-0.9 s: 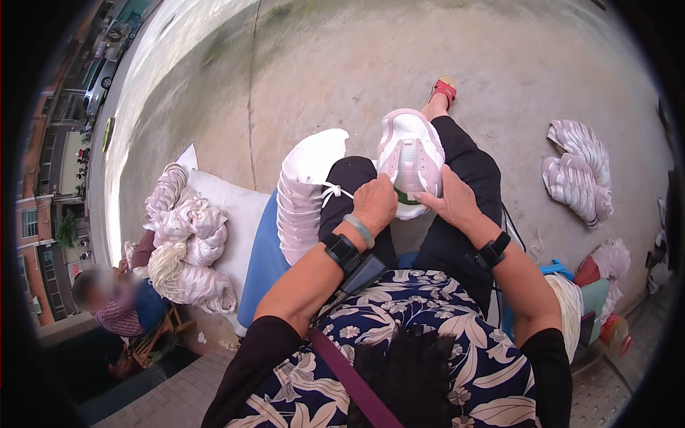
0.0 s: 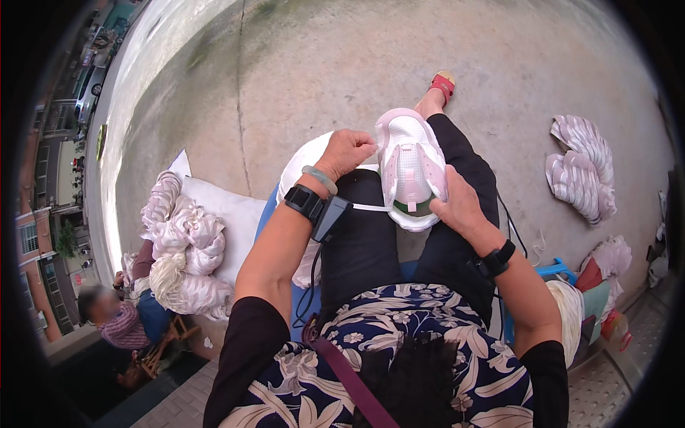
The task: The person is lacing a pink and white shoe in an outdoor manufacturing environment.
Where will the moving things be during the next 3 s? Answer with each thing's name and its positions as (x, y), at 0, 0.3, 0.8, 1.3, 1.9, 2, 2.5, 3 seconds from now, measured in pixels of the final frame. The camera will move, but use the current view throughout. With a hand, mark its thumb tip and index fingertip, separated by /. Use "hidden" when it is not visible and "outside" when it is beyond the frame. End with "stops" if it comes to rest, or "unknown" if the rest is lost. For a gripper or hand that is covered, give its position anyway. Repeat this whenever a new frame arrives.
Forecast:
pink and white shoe upper: (410, 168) (398, 170) (415, 169) (411, 173) (404, 178) (410, 178) (402, 176) (396, 175)
left hand: (373, 151)/(370, 155) (368, 128)/(361, 135) (376, 124)/(374, 129) (389, 202)/(383, 199) (400, 205)/(389, 209) (401, 203)/(391, 205) (380, 185)/(376, 180) (374, 181)/(369, 180)
right hand: (436, 203)/(445, 176) (427, 209)/(425, 167) (434, 221)/(448, 178) (435, 203)/(441, 177) (429, 199)/(435, 193) (430, 201)/(437, 194) (541, 254)/(535, 249) (558, 301)/(558, 302)

